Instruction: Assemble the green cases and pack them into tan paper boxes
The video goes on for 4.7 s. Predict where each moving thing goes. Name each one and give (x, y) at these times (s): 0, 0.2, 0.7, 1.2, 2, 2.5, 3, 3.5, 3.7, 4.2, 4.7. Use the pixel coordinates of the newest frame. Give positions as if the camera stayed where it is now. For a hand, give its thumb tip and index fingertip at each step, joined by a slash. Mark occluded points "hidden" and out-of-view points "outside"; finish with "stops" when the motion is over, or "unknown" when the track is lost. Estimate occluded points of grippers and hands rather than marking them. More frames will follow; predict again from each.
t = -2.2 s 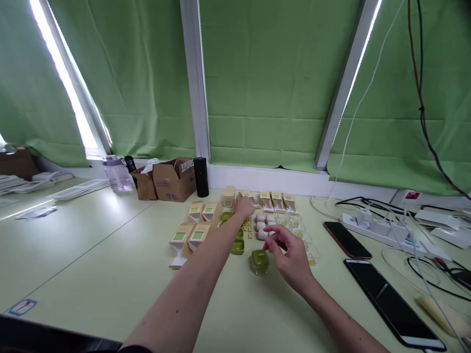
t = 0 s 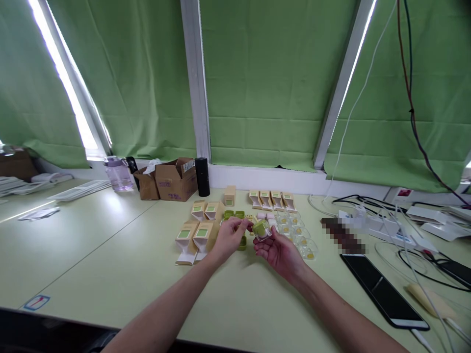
green case shell: (260, 228) (259, 229) (258, 229) (256, 231) (257, 234) (255, 233) (241, 223) stops
clear plastic cover: (266, 233) (265, 234) (264, 229) (263, 232) (264, 237) (263, 236) (259, 231) (282, 223) (288, 236) (291, 247) (292, 247)
small yellow clip: (249, 225) (249, 225) (250, 221) (248, 223) (250, 229) (249, 228) (234, 216) stops
left hand: (248, 219)/(253, 228) (249, 223)/(252, 227) (251, 224)/(252, 223) (252, 226)/(249, 225) (253, 230)/(250, 233) (251, 229)/(249, 232) (239, 216)/(235, 220) stops
right hand: (270, 226)/(258, 234) (270, 225)/(257, 234) (267, 230)/(260, 231) (260, 236)/(263, 226) (256, 244)/(261, 224) (258, 243)/(263, 223) (261, 242)/(267, 219) (290, 228)/(290, 230) (296, 240)/(295, 244) (301, 248)/(297, 250) (302, 249)/(297, 252)

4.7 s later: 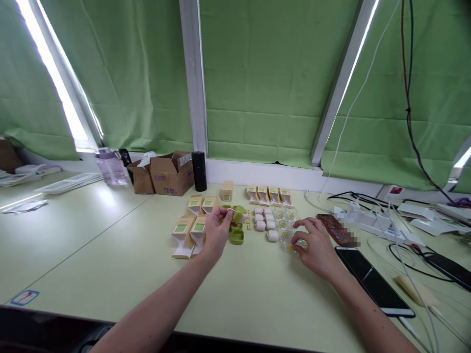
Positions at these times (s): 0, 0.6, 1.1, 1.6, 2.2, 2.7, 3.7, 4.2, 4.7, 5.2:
green case shell: (238, 215) (239, 215) (239, 218) (241, 220) (243, 225) (254, 220) (248, 221) stops
left hand: (237, 209)/(233, 214) (237, 209)/(233, 214) (238, 211)/(233, 217) (239, 213)/(233, 219) (244, 216)/(237, 225) (238, 211)/(236, 224) (250, 223)/(247, 214) (254, 225)/(253, 217) (254, 228)/(255, 218) (250, 224)/(256, 220)
right hand: (298, 243)/(294, 246) (297, 244)/(293, 245) (296, 240)/(290, 232) (274, 222)/(266, 212) (254, 231)/(244, 225) (259, 223)/(259, 216) (255, 227)/(257, 220) (256, 232)/(254, 216) (256, 230)/(252, 220) (255, 230)/(250, 220)

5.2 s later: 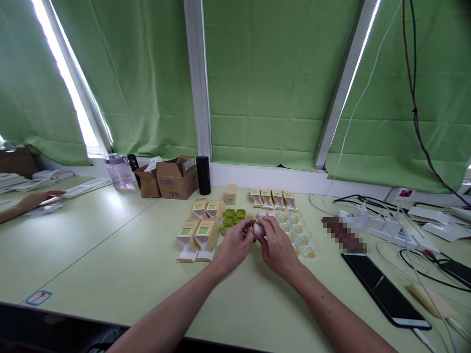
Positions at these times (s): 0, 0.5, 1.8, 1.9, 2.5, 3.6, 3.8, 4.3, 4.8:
green case shell: (254, 227) (253, 227) (243, 216) (243, 216) (244, 216) (244, 217) stops
white rounded insert: (258, 229) (261, 228) (278, 214) (280, 214) (272, 221) (264, 239) stops
left hand: (254, 228)/(260, 224) (259, 234)/(257, 220) (245, 220)/(240, 208) (245, 219)/(240, 208) (245, 219)/(240, 208) (246, 220)/(241, 209) (247, 220)/(241, 209) (248, 222)/(241, 211) (249, 224)/(242, 213)
right hand: (259, 233)/(254, 223) (260, 230)/(259, 223) (282, 214)/(279, 208) (280, 216)/(278, 207) (268, 226)/(272, 213) (271, 242)/(265, 236) (271, 242)/(265, 237) (271, 243)/(265, 233) (266, 233)/(263, 222)

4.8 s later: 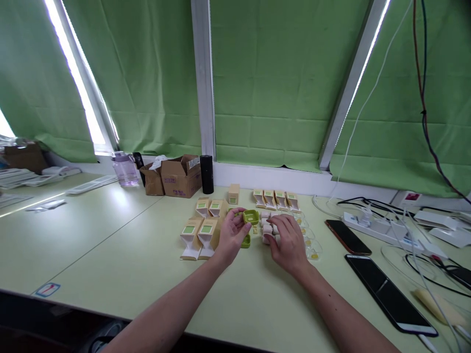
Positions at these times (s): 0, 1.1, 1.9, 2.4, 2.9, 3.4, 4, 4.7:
green case shell: (251, 217) (266, 229) (268, 231) (268, 231) (266, 233) (265, 233) (267, 227) (262, 229)
small yellow clip: hidden (271, 234) (257, 229) (258, 230) (257, 231) (257, 231) (258, 227) (252, 231)
left hand: (253, 223)/(246, 212) (264, 231)/(259, 224) (257, 232)/(262, 228) (258, 230)/(260, 229) (257, 231)/(257, 233) (257, 233)/(258, 234) (259, 231)/(258, 218) (261, 235)/(263, 220)
right hand: (269, 234)/(267, 222) (266, 237)/(270, 224) (266, 239)/(267, 225) (266, 239)/(266, 224) (264, 240)/(264, 225) (265, 242)/(263, 225) (266, 231)/(262, 216) (269, 236)/(263, 224)

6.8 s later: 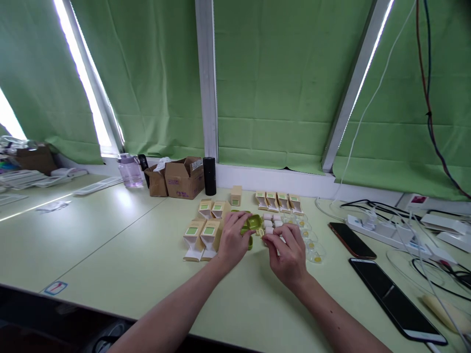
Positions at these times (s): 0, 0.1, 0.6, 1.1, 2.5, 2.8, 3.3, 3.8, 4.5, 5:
green case shell: (253, 223) (248, 218) (238, 211) (237, 210) (231, 202) (232, 230) (231, 243) stops
left hand: (251, 227)/(254, 215) (246, 223)/(247, 210) (240, 214)/(236, 206) (238, 213)/(236, 211) (231, 207)/(225, 210) (229, 225)/(232, 227) (227, 244)/(229, 254) (228, 244)/(228, 253) (231, 205)/(229, 198) (246, 204)/(243, 196)
right hand: (270, 237)/(264, 238) (271, 234)/(266, 236) (261, 228)/(258, 232) (257, 231)/(256, 235) (252, 265)/(250, 271) (252, 265)/(250, 270) (254, 260)/(249, 263) (253, 258)/(246, 254) (253, 261)/(250, 264) (254, 260)/(249, 262)

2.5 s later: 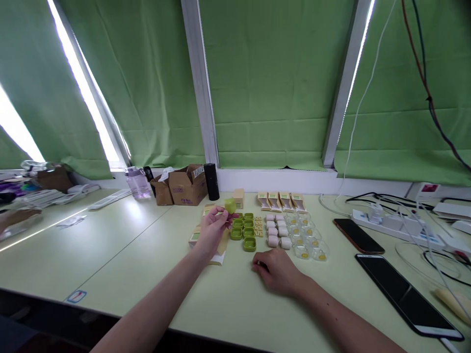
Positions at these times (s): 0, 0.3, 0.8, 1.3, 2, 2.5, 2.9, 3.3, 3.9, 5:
green case shell: (230, 206) (235, 233) (235, 246) (235, 244) (234, 245) (234, 245) (234, 245) hidden hidden hidden
closed tan paper box: (238, 201) (238, 201) (238, 201) (238, 201) (238, 201) (239, 199) (239, 196) (266, 233) (268, 252) (265, 258)
left hand: (231, 211)/(226, 214) (231, 228)/(234, 231) (231, 247)/(234, 257) (233, 247)/(233, 256) (233, 208)/(232, 202) (249, 206)/(245, 198) (247, 200)/(247, 198) (259, 245)/(270, 244) (260, 267)/(266, 247) (266, 277)/(259, 242)
right hand: (257, 267)/(255, 272) (257, 267)/(255, 272) (258, 261)/(254, 265) (257, 259)/(251, 256) (258, 263)/(255, 266) (259, 261)/(254, 263) (259, 255)/(255, 255) (287, 221)/(284, 217) (277, 238)/(271, 237) (283, 235)/(277, 236)

